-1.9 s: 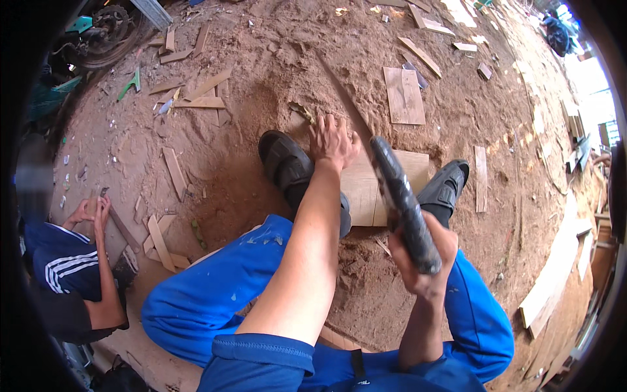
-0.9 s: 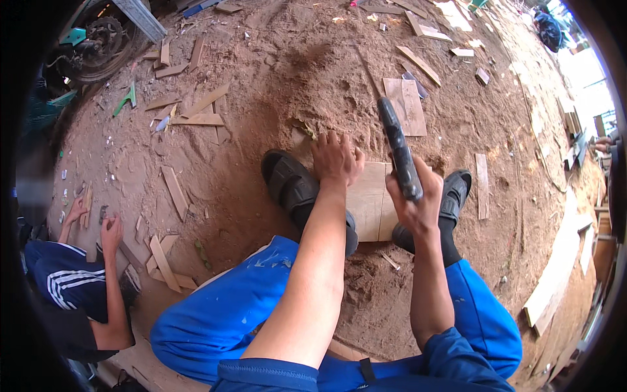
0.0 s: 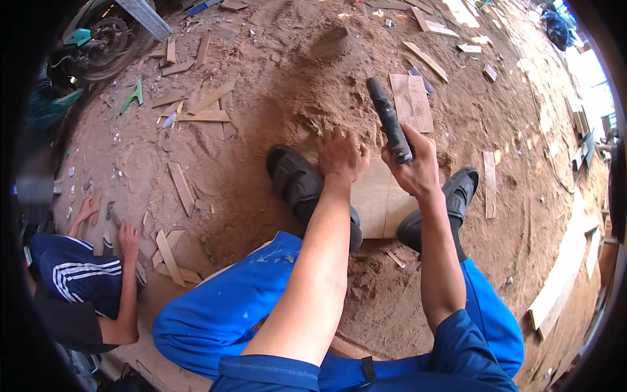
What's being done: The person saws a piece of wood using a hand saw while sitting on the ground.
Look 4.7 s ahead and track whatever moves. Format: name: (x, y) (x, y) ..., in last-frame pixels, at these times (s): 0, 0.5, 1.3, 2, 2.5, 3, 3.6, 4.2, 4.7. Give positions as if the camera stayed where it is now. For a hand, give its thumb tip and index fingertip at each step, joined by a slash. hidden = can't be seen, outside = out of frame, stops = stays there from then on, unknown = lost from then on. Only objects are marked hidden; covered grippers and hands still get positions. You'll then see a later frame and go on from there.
hand saw with black handle: (375, 90) (339, 150) (318, 145) (356, 114) (318, 128) (336, 103) (338, 153) (348, 149) (348, 164)
right hand: (389, 152)/(394, 142) (374, 229)/(373, 202) (355, 217)/(353, 197) (376, 179)/(376, 162) (355, 203)/(352, 175) (361, 171)/(361, 151) (382, 233)/(381, 213) (402, 215)/(397, 201) (395, 237)/(395, 222)

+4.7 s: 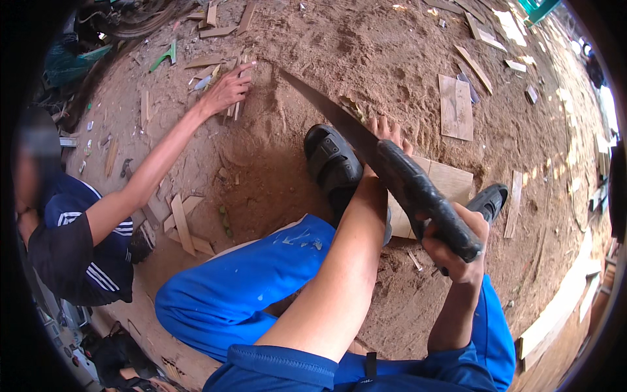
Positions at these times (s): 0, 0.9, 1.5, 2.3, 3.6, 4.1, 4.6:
hand saw with black handle: (384, 157) (358, 138) (385, 104) (381, 96) (300, 91) (350, 71) (330, 80)
left hand: (392, 137)/(379, 127) (398, 139)/(388, 130) (387, 145)/(376, 122) (387, 141)/(376, 116) (221, 80)/(232, 61) (170, 65)/(191, 44) (228, 78)/(219, 52)
right hand: (424, 244)/(425, 227) (413, 226)/(410, 197) (426, 197)/(428, 176) (403, 179)/(401, 152) (346, 154)/(342, 129) (375, 133)/(376, 113) (361, 135)/(359, 120)

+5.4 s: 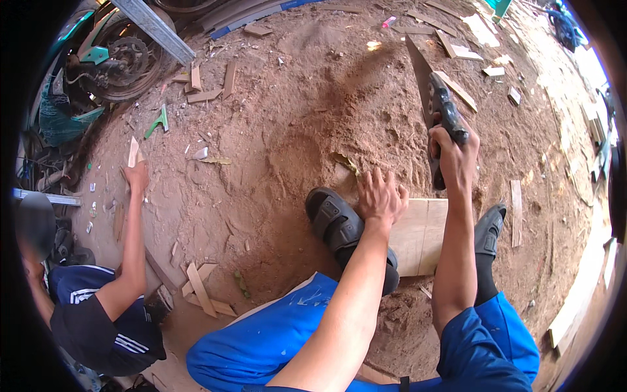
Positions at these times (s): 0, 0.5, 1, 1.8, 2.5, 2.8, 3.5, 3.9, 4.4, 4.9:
hand saw with black handle: (434, 93) (397, 104) (405, 87) (427, 120) (445, 164) (407, 194) (445, 208) (395, 246) (455, 245) (445, 246)
left hand: (400, 188)/(389, 179) (400, 188)/(389, 179) (401, 189)/(389, 182) (400, 189)/(388, 178) (397, 190)/(386, 179) (387, 188)/(377, 179) (397, 189)/(385, 180) (394, 187)/(383, 181) (399, 183)/(386, 176) (358, 135)/(341, 113)
right hand: (438, 129)/(437, 122) (412, 165)/(410, 147) (416, 135)/(418, 125) (434, 182)/(436, 169) (445, 234)/(449, 219) (414, 279)/(420, 254) (446, 288)/(453, 273) (409, 335)/(417, 307) (450, 326)/(460, 310) (446, 321)/(454, 307)

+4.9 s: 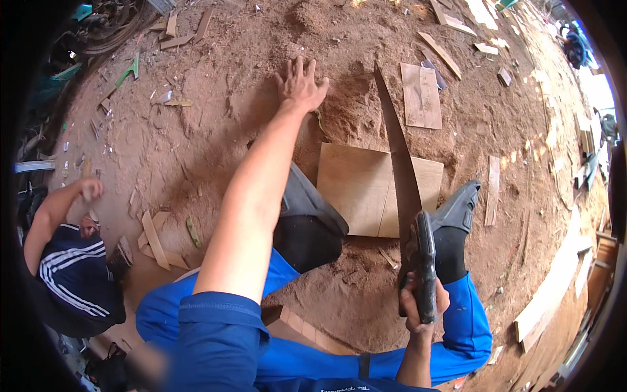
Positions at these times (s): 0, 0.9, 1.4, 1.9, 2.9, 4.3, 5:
hand saw with black handle: (410, 204) (402, 206) (397, 205) (393, 205) (393, 203) (335, 66) (337, 65)
left hand: (327, 82)/(312, 59) (350, 91)/(333, 70) (316, 76)/(319, 76) (326, 96)/(326, 89) (328, 93)/(329, 92) (315, 88)/(285, 70) (303, 80)/(270, 71)
right hand: (407, 290)/(417, 275) (387, 292)/(386, 282) (377, 291)/(375, 280) (373, 289)/(371, 279) (367, 285)/(365, 277) (350, 137)/(353, 130) (357, 154)/(354, 135)

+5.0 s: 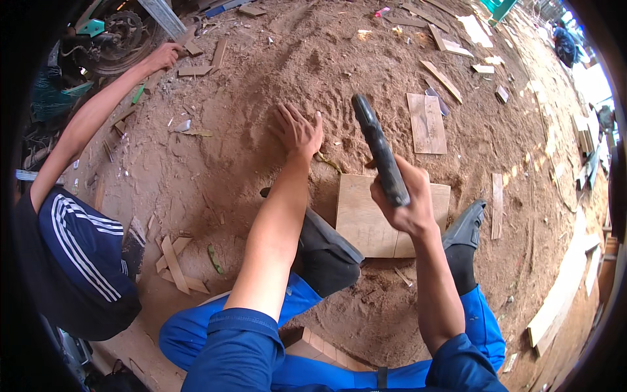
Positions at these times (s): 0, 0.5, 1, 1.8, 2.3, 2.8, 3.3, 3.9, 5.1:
hand saw with black handle: (361, 106) (324, 123) (367, 132) (374, 173) (386, 195) (446, 222) (443, 225) (441, 227) (412, 290)
left hand: (320, 113)/(288, 103) (317, 122)/(289, 105) (324, 114)/(291, 102) (323, 111)/(287, 98) (308, 109)/(282, 90) (317, 90)/(305, 79) (324, 101)/(307, 94) (369, 141)/(375, 131) (335, 144)/(327, 137)
right hand: (381, 187)/(377, 169) (358, 200)/(348, 185) (383, 210)/(379, 195) (389, 263)/(387, 243) (422, 278)/(419, 261) (462, 313)/(461, 299) (463, 305)/(459, 288) (462, 301)/(458, 285) (394, 364)/(400, 356)

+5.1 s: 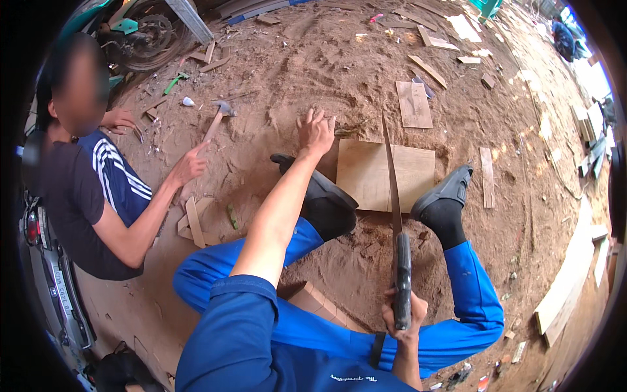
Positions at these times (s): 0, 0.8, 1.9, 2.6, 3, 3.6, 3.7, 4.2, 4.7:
hand saw with black handle: (399, 227) (406, 255) (389, 270) (380, 280) (386, 257) (400, 177) (400, 180) (393, 256) (399, 190)
left hand: (336, 121)/(329, 117) (385, 148)/(382, 137) (383, 145)/(379, 137) (379, 147)/(378, 136) (379, 151)/(379, 137) (378, 149)/(373, 133) (378, 148)/(373, 135) (380, 150)/(375, 133) (387, 148)/(383, 141)
right hand: (387, 306)/(393, 297) (390, 325)/(399, 325) (370, 324)/(376, 324) (372, 338)/(379, 341) (382, 319)/(387, 321) (387, 233)/(392, 230) (381, 237)/(388, 236) (391, 308)/(396, 306) (381, 246)/(387, 244)

